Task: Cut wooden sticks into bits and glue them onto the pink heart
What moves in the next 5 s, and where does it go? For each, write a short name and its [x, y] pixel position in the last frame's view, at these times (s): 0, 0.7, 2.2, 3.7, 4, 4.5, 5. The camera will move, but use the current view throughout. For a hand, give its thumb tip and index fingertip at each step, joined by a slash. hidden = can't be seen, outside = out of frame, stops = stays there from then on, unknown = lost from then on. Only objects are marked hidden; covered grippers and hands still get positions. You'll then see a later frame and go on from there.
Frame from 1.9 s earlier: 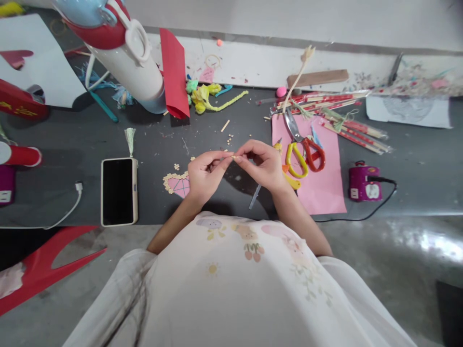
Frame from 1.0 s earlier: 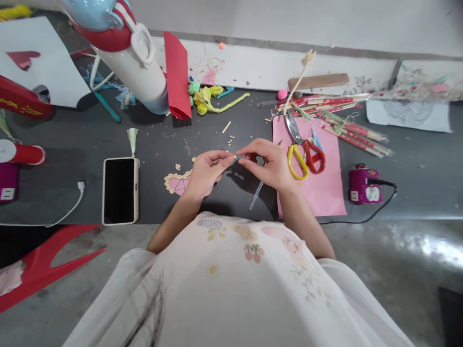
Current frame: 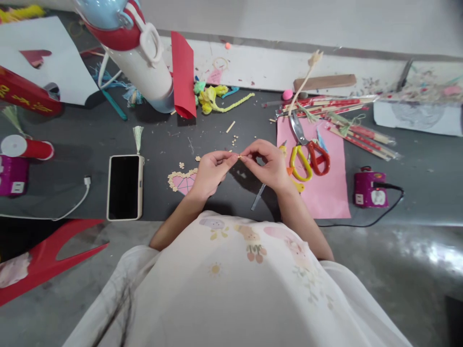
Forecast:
yellow hot glue gun: [284, 151] [284, 151] [277, 167] [292, 168] stops
right hand: [242, 158]/[242, 158] [246, 159]/[245, 158] [274, 181]/[285, 168] [284, 182]/[269, 186] stops

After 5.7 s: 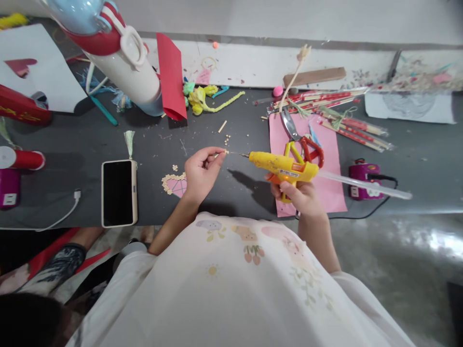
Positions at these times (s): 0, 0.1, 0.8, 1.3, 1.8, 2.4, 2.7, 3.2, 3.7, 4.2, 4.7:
yellow hot glue gun: [287, 169] [288, 168] [265, 162] [262, 170] stops
tiny cut wooden bit: hidden hidden hidden hidden [228, 141] [232, 151] [230, 152] [229, 153] hidden hidden hidden
right hand: [279, 181]/[267, 180] [278, 181]/[274, 175] [273, 167]/[277, 157] [229, 140]/[227, 142] [228, 142]/[227, 145] [232, 153]/[234, 152] [232, 154]/[232, 154] [231, 153]/[231, 154] [232, 153]/[229, 149] [230, 156]/[228, 152] [229, 156]/[227, 154]

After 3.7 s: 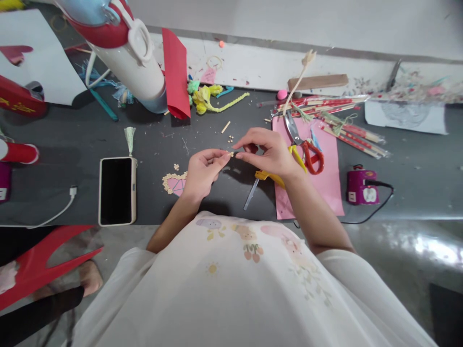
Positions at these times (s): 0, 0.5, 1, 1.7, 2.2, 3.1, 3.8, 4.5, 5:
left hand: [233, 154]/[228, 157] [232, 154]/[228, 157] [230, 153]/[226, 157] [230, 156]/[228, 156] [230, 156]/[229, 155] [231, 157]/[228, 156] [230, 156]/[228, 156] [234, 163]/[231, 156] [235, 165]/[233, 157]

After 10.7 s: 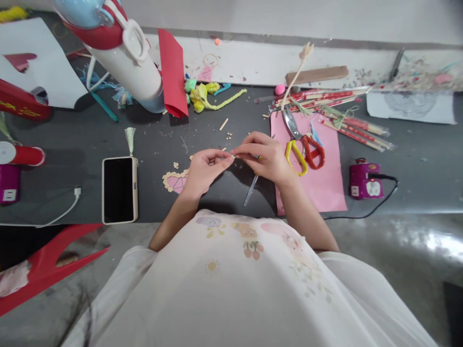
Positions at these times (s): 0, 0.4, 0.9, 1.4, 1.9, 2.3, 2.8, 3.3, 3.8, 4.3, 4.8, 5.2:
small cluster of glued wooden bits: [233, 155] [232, 156] [217, 144] [219, 145] [223, 149] [208, 139] [178, 132] [180, 132] [225, 147] [234, 156] stops
left hand: [235, 158]/[231, 158] [235, 157]/[230, 158] [218, 142]/[215, 146] [221, 144]/[218, 147] [224, 148]/[222, 151] [207, 138]/[207, 142] [173, 132]/[180, 135] [178, 131]/[184, 135] [225, 147]/[223, 149] [236, 160]/[232, 158] [236, 161]/[235, 162] [233, 160]/[232, 158]
right hand: [240, 154]/[232, 155] [245, 153]/[241, 154] [258, 150]/[253, 154] [236, 156]/[236, 158] [226, 150]/[222, 152] [238, 165]/[238, 169] [236, 194]/[236, 197] [301, 146]/[300, 149] [231, 178]/[244, 185] [237, 157]/[232, 154] stops

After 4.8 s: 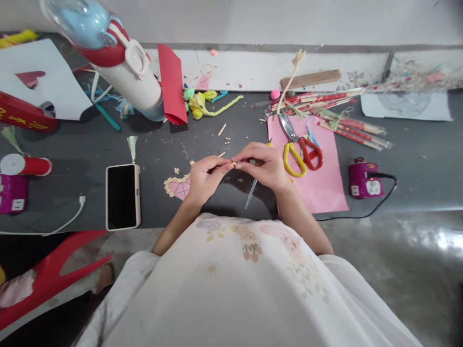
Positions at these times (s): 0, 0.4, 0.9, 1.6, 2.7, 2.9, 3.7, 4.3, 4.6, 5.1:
yellow hot glue gun: [265, 163] [265, 163] [265, 163] [265, 163] [265, 163] [265, 163] [265, 163] [266, 166] [286, 159] [274, 163]
small cluster of glued wooden bits: [234, 164] [234, 162] [233, 162] [233, 160] [233, 160] [235, 160] [228, 157] [226, 155] [222, 153] [221, 151]
left hand: [234, 165]/[233, 166] [232, 164]/[230, 163] [231, 164]/[229, 164] [231, 161]/[230, 160] [236, 162]/[231, 163] [235, 162]/[232, 163] [228, 156]/[225, 158] [227, 155]/[223, 159] [224, 153]/[218, 161] [221, 151]/[217, 158]
right hand: [235, 165]/[232, 161] [235, 163]/[233, 160] [233, 163]/[232, 162] [235, 163]/[233, 159] [234, 161]/[236, 162] [237, 162]/[236, 163] [268, 173]/[275, 160] [272, 177]/[275, 167] [285, 172]/[282, 171] [269, 178]/[260, 178]

